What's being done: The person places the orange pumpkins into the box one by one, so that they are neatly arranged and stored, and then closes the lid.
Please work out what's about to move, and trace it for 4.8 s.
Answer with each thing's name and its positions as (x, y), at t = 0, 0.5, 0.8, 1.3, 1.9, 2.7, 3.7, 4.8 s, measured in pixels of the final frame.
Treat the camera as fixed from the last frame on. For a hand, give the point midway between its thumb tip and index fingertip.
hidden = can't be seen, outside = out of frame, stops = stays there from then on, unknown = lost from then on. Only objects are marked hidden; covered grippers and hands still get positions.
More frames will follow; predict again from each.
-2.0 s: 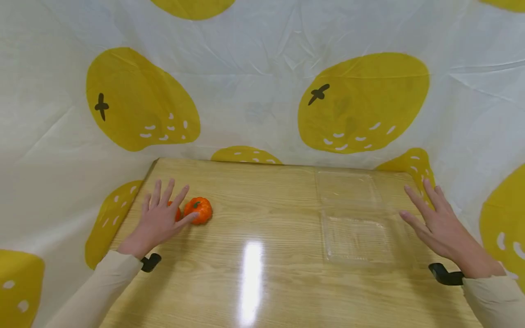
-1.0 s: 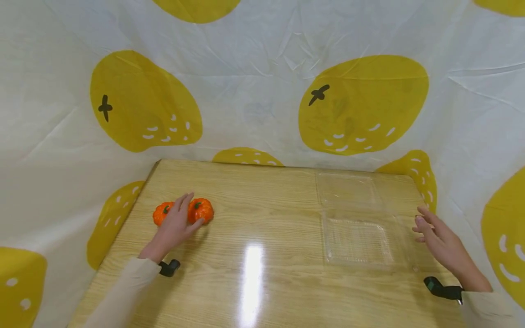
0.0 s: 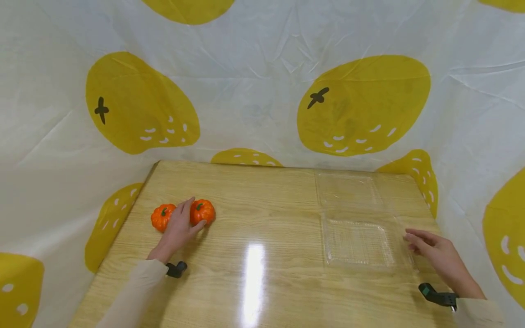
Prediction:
small orange pumpkin: (203, 212) (204, 212) (205, 212) (205, 212) (209, 211) (216, 210) (226, 212) (245, 215)
clear plastic clamshell box: (356, 220) (355, 221) (355, 221) (350, 222) (343, 221) (325, 221) (302, 218) (290, 218)
left hand: (203, 210) (207, 211) (207, 210) (208, 210) (213, 209) (222, 209) (232, 211) (253, 214)
right hand: (413, 234) (407, 237) (408, 239) (404, 240) (395, 239) (373, 236) (351, 232) (337, 230)

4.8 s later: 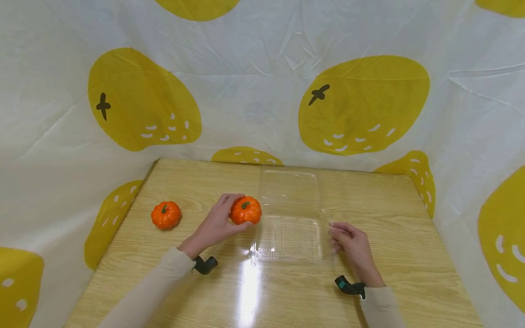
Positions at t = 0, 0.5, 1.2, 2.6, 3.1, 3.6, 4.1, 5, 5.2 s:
small orange pumpkin: (246, 211) (254, 215) (262, 221) (278, 233) (284, 234) (287, 236) (288, 237) (292, 237) (293, 237)
left hand: (253, 211) (260, 216) (270, 222) (287, 235) (294, 236) (297, 237) (297, 238) (302, 239) (303, 238)
right hand: (336, 228) (333, 229) (329, 229) (325, 230) stops

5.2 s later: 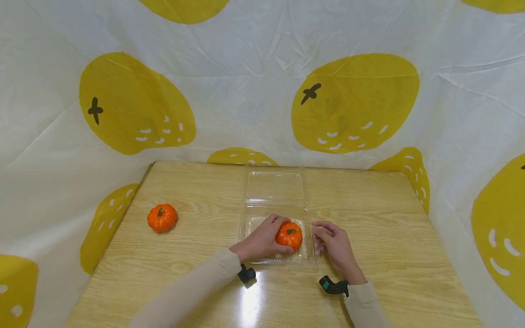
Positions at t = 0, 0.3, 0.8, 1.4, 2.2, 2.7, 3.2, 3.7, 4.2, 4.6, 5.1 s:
left hand: (298, 238) (296, 238) (288, 232) (267, 216) (248, 208) (230, 200) (209, 194) (190, 196) (177, 202) (166, 205) (165, 211)

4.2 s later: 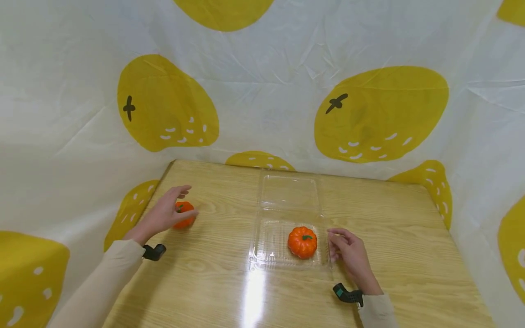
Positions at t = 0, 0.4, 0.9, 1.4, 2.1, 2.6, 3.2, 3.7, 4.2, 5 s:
small orange pumpkin: (183, 215) (183, 215) (183, 215) (183, 215) (181, 215) (181, 214) (185, 212) (194, 210) (204, 209) (220, 208)
left hand: (198, 200) (187, 202) (185, 209) (184, 211) (184, 214) (184, 214) (187, 211) (195, 210) (205, 209) (220, 209)

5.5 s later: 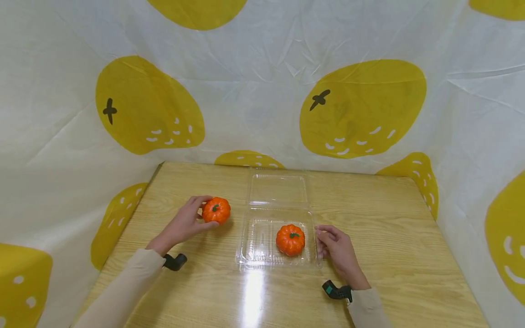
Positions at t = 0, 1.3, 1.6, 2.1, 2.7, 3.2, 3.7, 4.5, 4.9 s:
small orange pumpkin: (217, 211) (244, 217) (250, 218) (257, 224) (263, 229) (265, 234) stops
left hand: (220, 213) (249, 219) (254, 220) (263, 225) (269, 230) (271, 235) (271, 236) (271, 232) (271, 226)

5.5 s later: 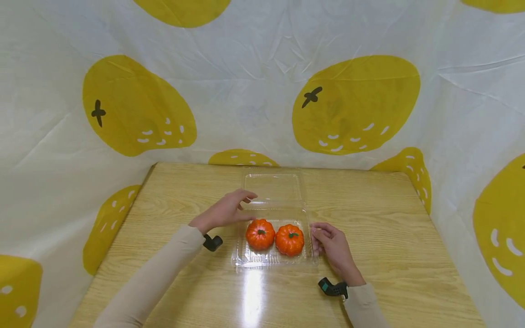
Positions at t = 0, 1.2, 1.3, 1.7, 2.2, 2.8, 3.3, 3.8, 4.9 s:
left hand: (261, 208) (242, 181) (242, 181) (242, 180) (242, 180) (245, 182) (249, 186) (247, 181) (245, 178)

